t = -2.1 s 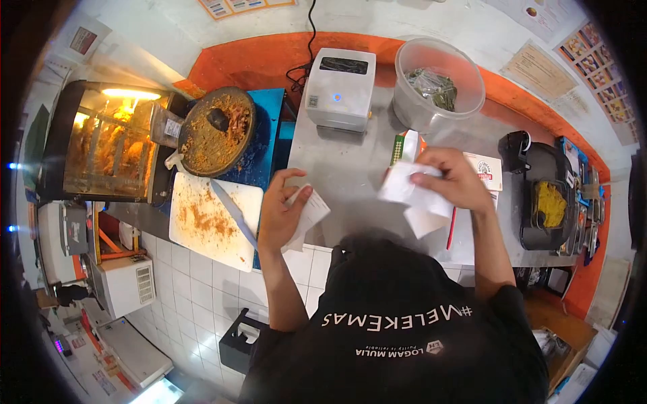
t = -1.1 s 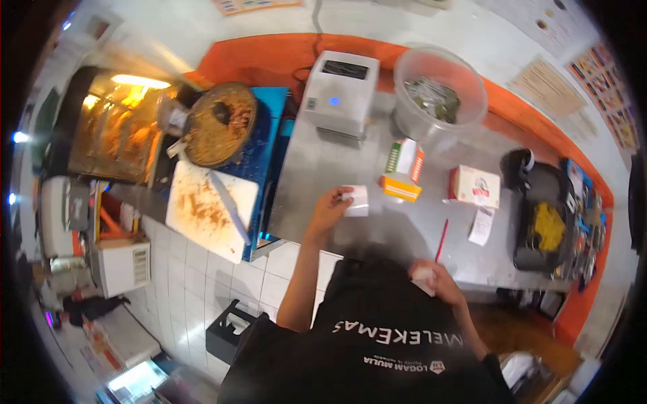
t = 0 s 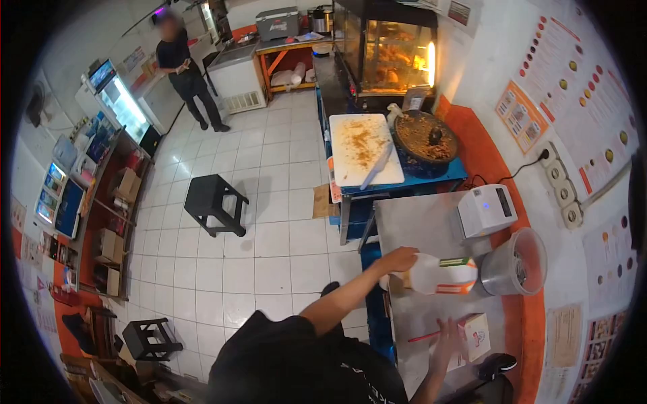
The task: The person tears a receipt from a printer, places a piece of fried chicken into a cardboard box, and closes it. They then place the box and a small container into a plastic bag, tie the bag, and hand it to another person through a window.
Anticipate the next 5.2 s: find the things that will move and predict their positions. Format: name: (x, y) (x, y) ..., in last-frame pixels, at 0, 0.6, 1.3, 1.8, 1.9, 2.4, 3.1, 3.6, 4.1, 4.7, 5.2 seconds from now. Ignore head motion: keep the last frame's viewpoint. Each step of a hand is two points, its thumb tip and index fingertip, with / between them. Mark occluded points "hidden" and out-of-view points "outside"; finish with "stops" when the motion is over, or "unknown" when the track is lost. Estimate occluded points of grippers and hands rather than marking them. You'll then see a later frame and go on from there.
small orange and white cardboard box: (443, 275) (289, 144) (274, 89) (289, 96) (299, 106) (424, 247) (460, 265) (460, 265) (460, 267) (446, 268) (441, 268)
white printed sticker label: (388, 282) (266, 192) (255, 132) (261, 134) (265, 142) (350, 213) (437, 297) (463, 304) stops
crumpled white scrap paper: (393, 302) (325, 178) (289, 112) (305, 125) (316, 138) (422, 284) (417, 318) (451, 305) (477, 291) stops
piece of fried chicken: hidden hidden (266, 100) (279, 109) (288, 118) (410, 247) (452, 276) (452, 276) (447, 272) hidden hidden
left hand: (414, 257)/(417, 255) (266, 151)/(270, 152) (250, 108)/(261, 110) (263, 107)/(272, 111) (273, 114)/(280, 117) (362, 204)/(376, 200) (448, 290)/(462, 278) (459, 252)/(458, 243) (463, 254)/(461, 251) (442, 261)/(440, 255) (432, 263)/(428, 256)
right hand: (442, 326)/(447, 319) (316, 152)/(313, 155) (285, 90)/(283, 94) (303, 98)/(299, 102) (314, 108)/(309, 112) (436, 254)/(428, 257) (446, 304)/(443, 305) (470, 309)/(463, 314) (469, 273)/(473, 277) (449, 283)/(457, 281) (439, 280)/(444, 285)

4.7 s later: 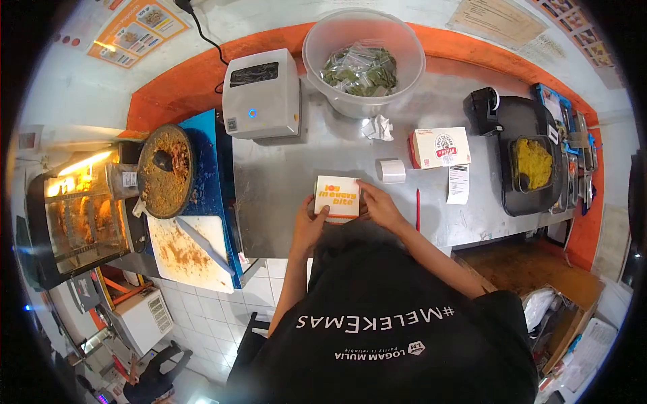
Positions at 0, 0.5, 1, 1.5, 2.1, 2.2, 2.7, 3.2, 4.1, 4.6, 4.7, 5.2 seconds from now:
small orange and white cardboard box: (337, 197) (335, 202) (334, 194) (335, 192) (335, 192) (335, 192) (337, 188) (331, 188) (383, 207) (452, 137) (458, 129) (452, 147)
white printed sticker label: (391, 171) (391, 171) (391, 171) (393, 171) (386, 187) (380, 179) (369, 188) (384, 184) (377, 210) hidden hidden hidden
label backing paper: hidden hidden hidden hidden (382, 201) (380, 198) (384, 181) (390, 169) (402, 148) stops
long printed receipt: (458, 185) (458, 185) (458, 185) (458, 185) (458, 185) (458, 185) (458, 185) (458, 185) (458, 185) (488, 168) (479, 151) hidden
left hand: (326, 208)/(316, 199) (326, 217)/(315, 209) (319, 206)/(321, 207) (360, 182)/(355, 174) (382, 170)/(382, 165) (370, 163)/(369, 159) (359, 200)/(360, 194) (334, 209)/(326, 183) (377, 228)/(387, 191) (461, 166)/(453, 128) (472, 161)/(460, 124) (419, 165)/(416, 120)
right hand: (358, 199)/(358, 180) (352, 214)/(359, 197) (351, 200)/(347, 196) (401, 180)/(412, 172) (388, 182)/(387, 172) (385, 182)/(383, 172) (377, 189)/(373, 191) (396, 190)/(388, 189) (437, 216)/(450, 213) (486, 176)/(485, 173) (483, 167)/(482, 163) (475, 148)/(482, 140)

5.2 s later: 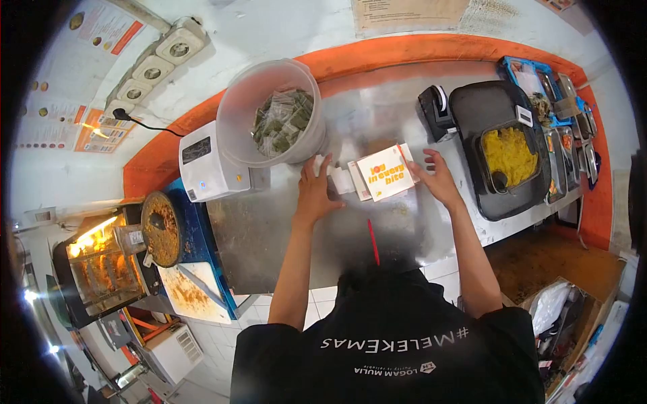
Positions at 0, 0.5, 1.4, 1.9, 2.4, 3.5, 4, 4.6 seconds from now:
small orange and white cardboard box: (387, 172) (385, 171) (532, 299) (531, 337) stops
red and white cardboard box: (372, 177) (373, 177) (520, 281) (522, 324) stops
crumpled white scrap paper: (319, 165) (319, 182) (500, 276) (547, 303) (557, 267) hidden hidden hidden
label backing paper: (342, 181) (337, 204) (515, 312) (546, 331) (567, 282) hidden hidden hidden
clear plastic carrier bag: hidden hidden (547, 309) (547, 309) (547, 309) (546, 312) (554, 331) (540, 397)
left hand: (349, 200)/(335, 157) (329, 174)/(325, 177) (543, 301)/(537, 287) (562, 320)/(556, 321) (574, 279)/(571, 277) (549, 312)/(551, 311) (569, 324)/(568, 322) (549, 397)/(557, 391)
right hand: (411, 167)/(426, 152) (386, 169)/(413, 154) (538, 305)/(533, 298) (535, 345)/(532, 347) (569, 291)/(569, 284) (547, 363)/(547, 360) (517, 401)/(518, 398) outside/(547, 389)

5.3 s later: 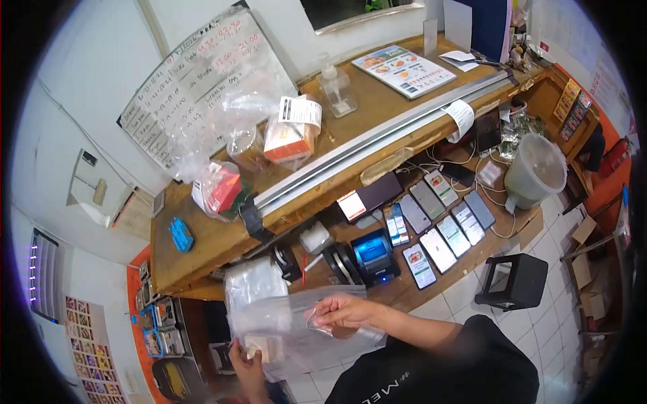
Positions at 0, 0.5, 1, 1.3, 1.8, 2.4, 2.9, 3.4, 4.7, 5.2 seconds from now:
small orange and white cardboard box: (259, 349) (259, 349) (259, 349) (259, 349) (259, 349) (264, 344) (315, 295) stops
red and white cardboard box: (271, 349) (271, 349) (271, 349) (271, 349) (271, 349) (271, 349) (271, 349) (262, 336) (310, 335) (307, 344)
clear plastic carrier bag: (301, 328) (334, 345) (282, 321) (279, 325) (297, 358) (301, 362) (299, 358) (293, 367) (270, 348) (268, 353)
left hand: (256, 353)/(235, 338) (307, 352)/(293, 353) (254, 350)/(233, 339) (269, 330)/(257, 311) (270, 371)/(259, 358) (285, 381)/(278, 369) (279, 369)/(274, 356) (278, 382)/(269, 365) (253, 366)/(236, 341) (249, 372)/(237, 349)
right hand: (320, 321)/(306, 318) (319, 345)/(325, 342) (312, 292)/(313, 290) (275, 313)/(270, 307) (319, 356)/(318, 340) (261, 357)/(239, 335) (263, 341)/(257, 318) (259, 351)/(244, 323) (295, 348)/(290, 335) (290, 351)/(281, 339)

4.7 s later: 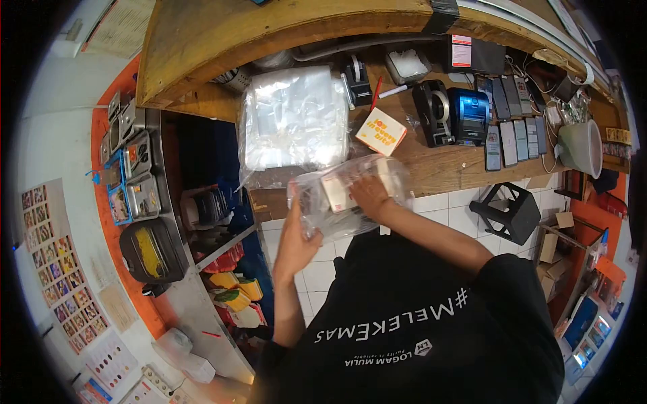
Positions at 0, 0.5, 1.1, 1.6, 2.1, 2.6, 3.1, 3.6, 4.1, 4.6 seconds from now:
small orange and white cardboard box: (381, 132) (381, 132) (380, 133) (342, 210) (347, 201) (393, 177) (395, 170) stops
red and white cardboard box: (356, 184) (346, 196) (347, 193) (351, 187) (367, 193) (404, 170) (415, 160) stops
clear plastic carrier bag: (347, 197) (339, 205) (344, 205) (344, 200) (349, 208) (402, 186) (423, 153) stops
small clear plastic glove: hidden hidden hidden hidden hidden hidden hidden hidden (426, 93) (464, 129)
left hand: (317, 229)/(296, 184) (308, 241)/(292, 199) (321, 244)/(293, 195) (313, 240)/(289, 193) (311, 238)/(297, 200) (371, 221)/(374, 198) (350, 47)/(340, 35) (350, 28)/(342, 20) (412, 88)/(412, 89) (310, 37)/(305, 37)
right hand: (353, 200)/(347, 179) (339, 203)/(328, 183) (373, 146)/(367, 115) (346, 226)/(312, 205) (413, 210)/(418, 203) (447, 178)/(449, 168) (487, 162)/(486, 155) (482, 153)/(481, 149) (438, 99)/(439, 91) (476, 136)/(478, 135)

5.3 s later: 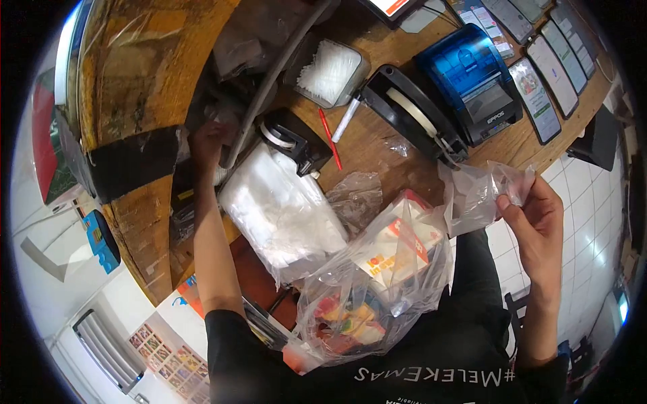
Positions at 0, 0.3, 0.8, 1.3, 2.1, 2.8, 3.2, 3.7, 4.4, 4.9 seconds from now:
small orange and white cardboard box: (389, 252) (389, 252) (389, 252) (389, 252) (389, 252) (374, 268) (372, 260) (376, 253) hidden hidden
red and white cardboard box: (414, 217) (414, 217) hidden hidden hidden hidden hidden (404, 226) hidden hidden
clear plastic carrier bag: (366, 286) (366, 286) (362, 328) (353, 338) (338, 352) (359, 249) (357, 252) (363, 265) hidden hidden
small clear plastic glove: (483, 194) (485, 204) (362, 245) hidden hidden hidden hidden hidden hidden hidden
left hand: (217, 126)/(217, 125) (198, 125)/(199, 121) (289, 298)/(286, 279) unknown
right hand: (501, 201)/(505, 193) (503, 210)/(507, 203) (374, 307)/(369, 272) unknown

